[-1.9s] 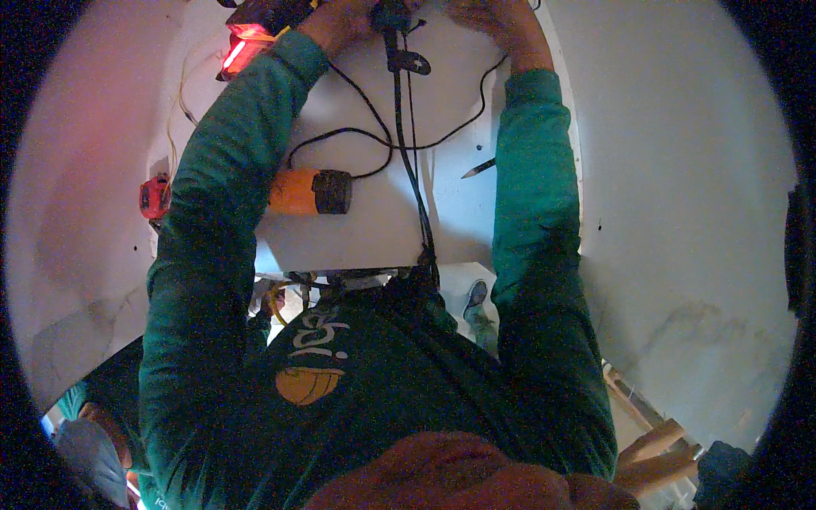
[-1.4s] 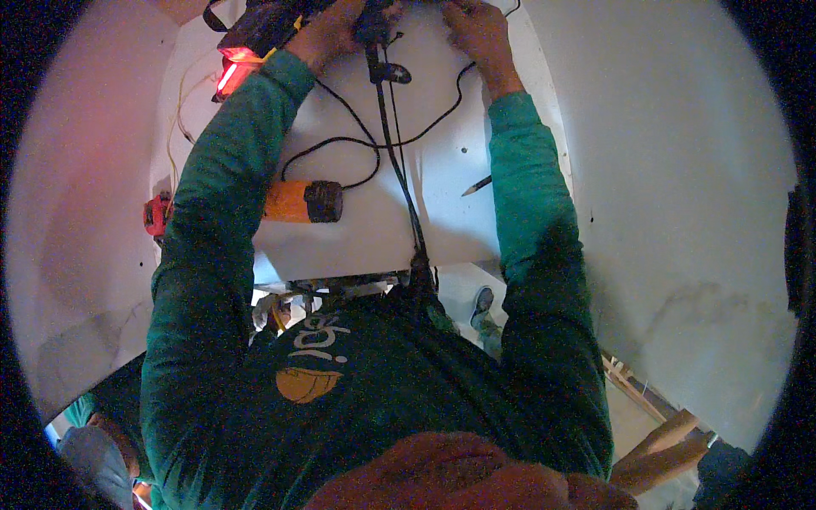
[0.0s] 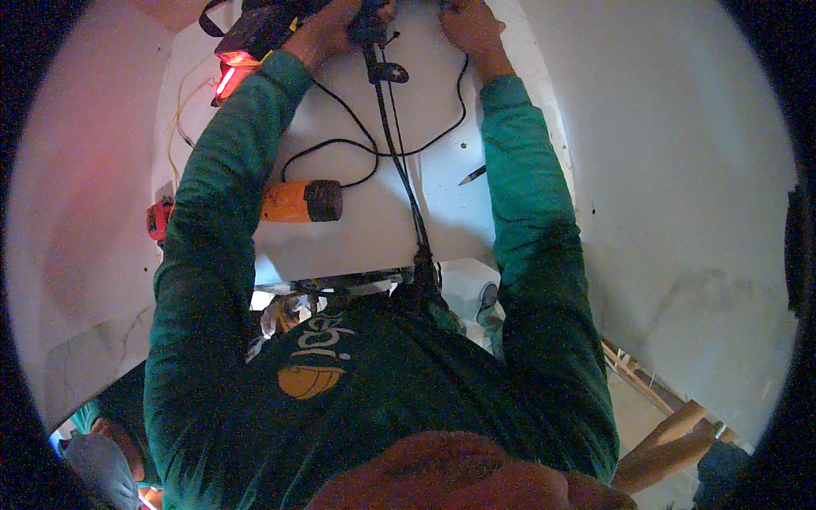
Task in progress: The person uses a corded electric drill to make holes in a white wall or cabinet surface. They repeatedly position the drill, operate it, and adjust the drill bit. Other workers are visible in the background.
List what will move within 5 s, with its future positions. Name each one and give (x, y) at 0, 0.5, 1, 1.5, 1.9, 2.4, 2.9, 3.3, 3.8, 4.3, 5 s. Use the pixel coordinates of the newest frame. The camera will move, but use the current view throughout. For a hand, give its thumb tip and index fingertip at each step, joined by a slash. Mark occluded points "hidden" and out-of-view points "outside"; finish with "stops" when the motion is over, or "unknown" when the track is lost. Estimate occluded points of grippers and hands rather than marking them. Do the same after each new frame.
blue corded electric drill: (371, 15) (372, 17) (374, 21) (378, 22) (379, 22) (383, 25) (385, 21) (386, 14) outside stops
left hand: outside outside outside outside outside outside outside outside outside outside/(416, 1) outside/(423, 3)
right hand: (444, 9)/(452, 3) (447, 9)/(452, 3) (454, 3)/outside (455, 1)/(461, 1) (459, 4)/(469, 4) (466, 4)/(468, 2) (462, 2)/(467, 1) (459, 2)/(463, 1) outside outside outside

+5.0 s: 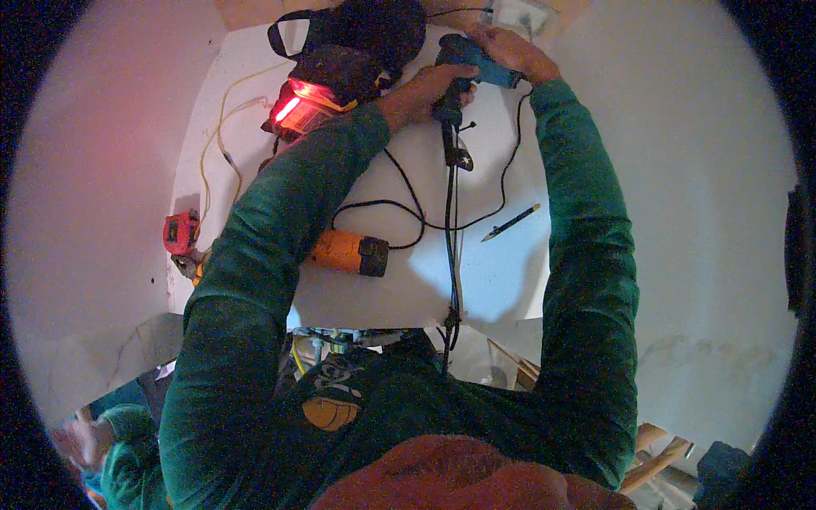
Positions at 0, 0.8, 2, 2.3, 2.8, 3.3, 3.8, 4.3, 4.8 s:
blue corded electric drill: (469, 56) (431, 59) (502, 401) (459, 498) (440, 458) (480, 93) (444, 86) (446, 66) (488, 75)
left hand: (477, 71)/(470, 81) (436, 62)/(436, 68) (433, 349)/(438, 276) (394, 432)/(409, 397) (409, 388)/(392, 360) (414, 141)/(428, 144) (433, 87)/(442, 100) (433, 59)/(437, 69) (477, 107)/(478, 81)
right hand: (469, 32)/(469, 31) (436, 21)/(439, 23) outside unknown

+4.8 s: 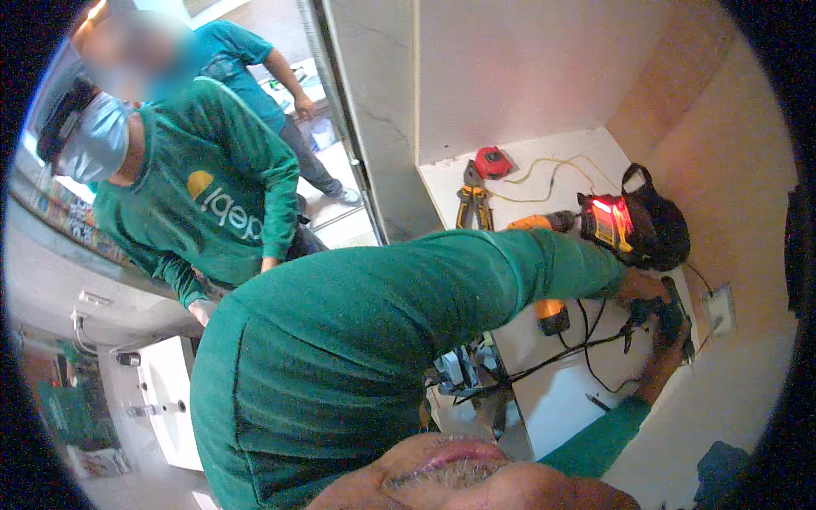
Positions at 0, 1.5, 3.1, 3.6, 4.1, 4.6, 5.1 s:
blue corded electric drill: (671, 314) (667, 303) (655, 306) (660, 273) (662, 273) (663, 284) (678, 299)
left hand: (651, 321)/(665, 310) (657, 309)/(659, 298) (648, 284)/(648, 286) (656, 264)/(649, 269) (661, 263)/(656, 269) (661, 274)/(656, 280) (659, 263)/(657, 272)
right hand: (682, 327)/(680, 316) (671, 322)/(677, 311) (666, 305)/(664, 302) (682, 285)/(668, 286) (683, 292)/(673, 290) (682, 307)/(679, 309) (642, 155)/(650, 151)

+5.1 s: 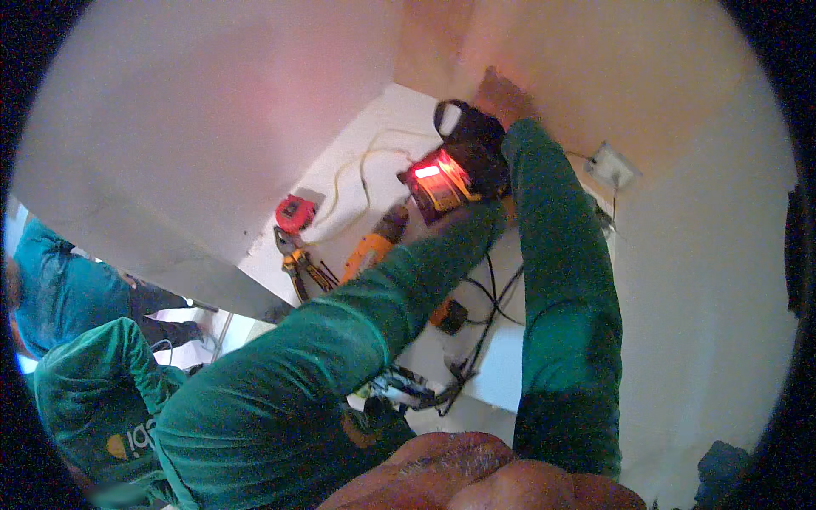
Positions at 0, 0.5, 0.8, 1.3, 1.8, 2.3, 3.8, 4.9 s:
blue corded electric drill: (594, 212) (582, 208) (571, 203) (579, 207) (574, 202) (574, 202) (565, 206) (539, 223)
left hand: (558, 190)/(560, 198) (552, 191)/(553, 201) (560, 193)/(560, 202) (569, 203)/(564, 207) (566, 205)/(561, 207) (565, 205)/(559, 207) (569, 205)/(561, 212) (571, 206)/(564, 214)
right hand: (492, 97)/(499, 89) (546, 155)/(557, 139) (587, 325)/(603, 317) (605, 241)/(600, 249) (595, 204)/(588, 207) (593, 205)/(581, 213) (595, 204)/(584, 223) (600, 203)/(589, 214)

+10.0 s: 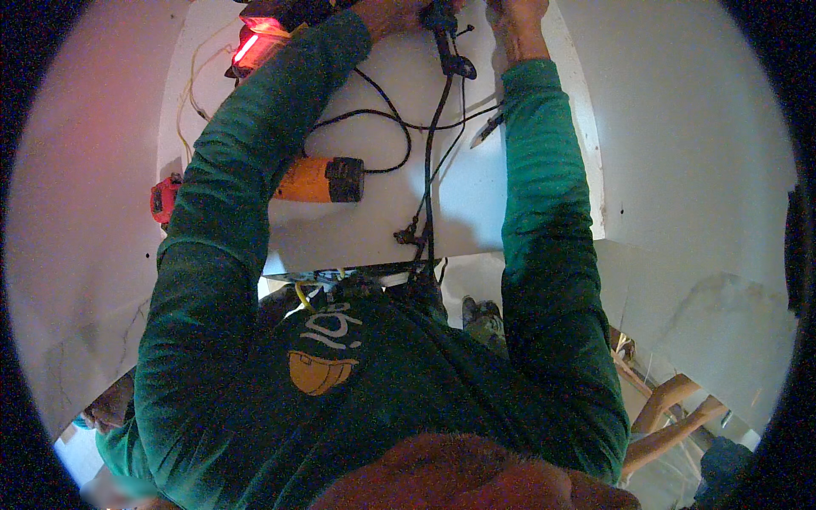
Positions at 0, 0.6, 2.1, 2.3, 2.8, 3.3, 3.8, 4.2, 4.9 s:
blue corded electric drill: (440, 17) (438, 19) outside outside outside outside outside (443, 5) (446, 7)
right hand: outside outside (525, 60)/(537, 61) (518, 63)/(531, 59) (518, 64)/(530, 58) (508, 67)/(524, 55) stops

